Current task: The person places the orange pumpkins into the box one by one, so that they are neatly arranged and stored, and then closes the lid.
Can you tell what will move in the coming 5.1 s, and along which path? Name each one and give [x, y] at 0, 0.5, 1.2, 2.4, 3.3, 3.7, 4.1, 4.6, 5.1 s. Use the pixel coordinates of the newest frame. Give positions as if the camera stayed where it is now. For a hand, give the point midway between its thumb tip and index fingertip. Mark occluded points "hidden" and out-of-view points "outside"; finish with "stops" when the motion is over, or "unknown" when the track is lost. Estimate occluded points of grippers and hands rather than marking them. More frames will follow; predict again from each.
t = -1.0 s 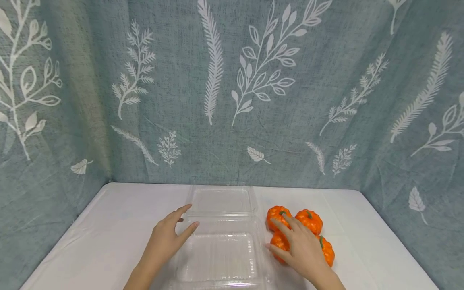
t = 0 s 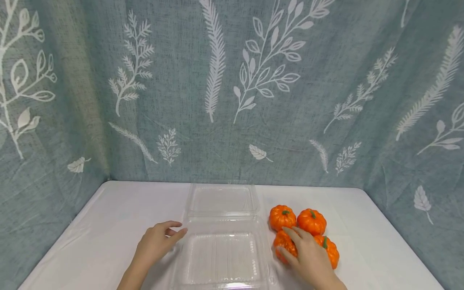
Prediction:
small orange pumpkin: [286, 246] [286, 246] [287, 247] [286, 252] [289, 261] [291, 260] [296, 249] [281, 242] [252, 235]
right hand: [270, 235] [275, 236] [275, 236] [273, 241] [272, 250] [274, 251] [279, 243] [265, 234] [238, 227]

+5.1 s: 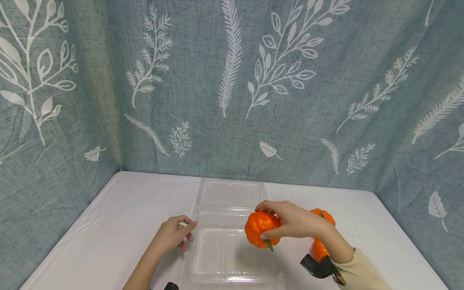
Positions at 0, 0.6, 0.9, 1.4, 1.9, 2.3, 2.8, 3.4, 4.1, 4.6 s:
small orange pumpkin: [263, 230] [234, 227] [227, 230] [217, 231] [213, 232] [212, 231] stops
right hand: [248, 222] [220, 221] [213, 224] [204, 225] [201, 225] [200, 224] [200, 223] [200, 221] stops

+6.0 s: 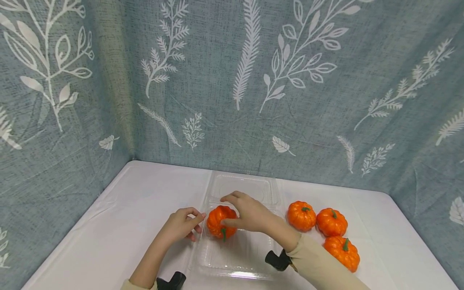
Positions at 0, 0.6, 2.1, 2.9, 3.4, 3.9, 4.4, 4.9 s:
right hand: [214, 210] [236, 230] [286, 230] [313, 244] [317, 248] stops

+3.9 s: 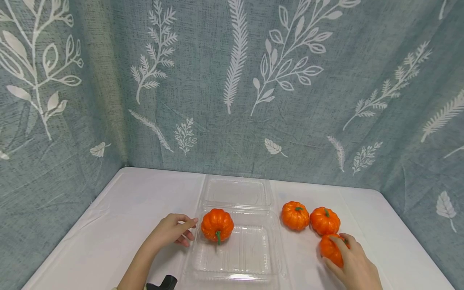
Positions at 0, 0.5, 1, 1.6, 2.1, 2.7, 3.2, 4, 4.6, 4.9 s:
small orange pumpkin: [335, 252] [335, 252] [335, 249] [338, 247] [338, 248] [344, 262] [339, 261] [317, 243] [286, 230] [269, 233]
left hand: [190, 221] [190, 221] [189, 223] [190, 225] [190, 225] [191, 226] [191, 226] [190, 229] stops
right hand: [314, 247] [313, 247] [314, 246] [319, 244] [319, 244] [323, 253] [318, 253] [298, 240] [273, 227] [257, 232]

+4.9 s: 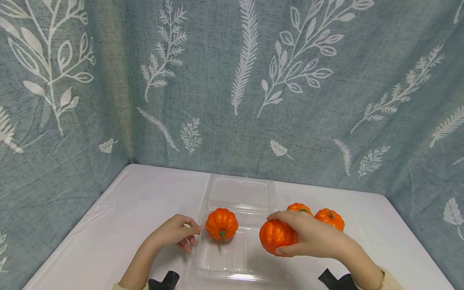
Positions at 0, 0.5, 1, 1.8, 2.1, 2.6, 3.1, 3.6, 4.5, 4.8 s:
small orange pumpkin: [279, 237] [256, 246] [239, 248] [228, 252] stops
right hand: [262, 233] [240, 241] [223, 243] [213, 245] [212, 246] [210, 247] [209, 248] [208, 247] [212, 245] [214, 246]

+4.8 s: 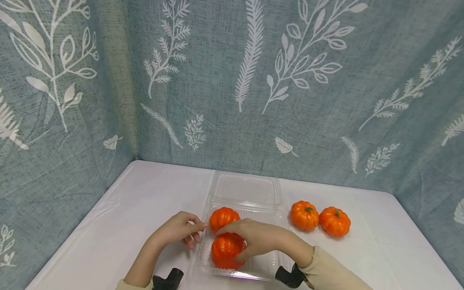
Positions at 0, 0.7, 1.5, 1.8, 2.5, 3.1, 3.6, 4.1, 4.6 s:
right hand: [217, 244] [212, 243] [215, 241] [220, 237] [245, 232] [276, 216] [299, 203] [299, 208] [294, 211]

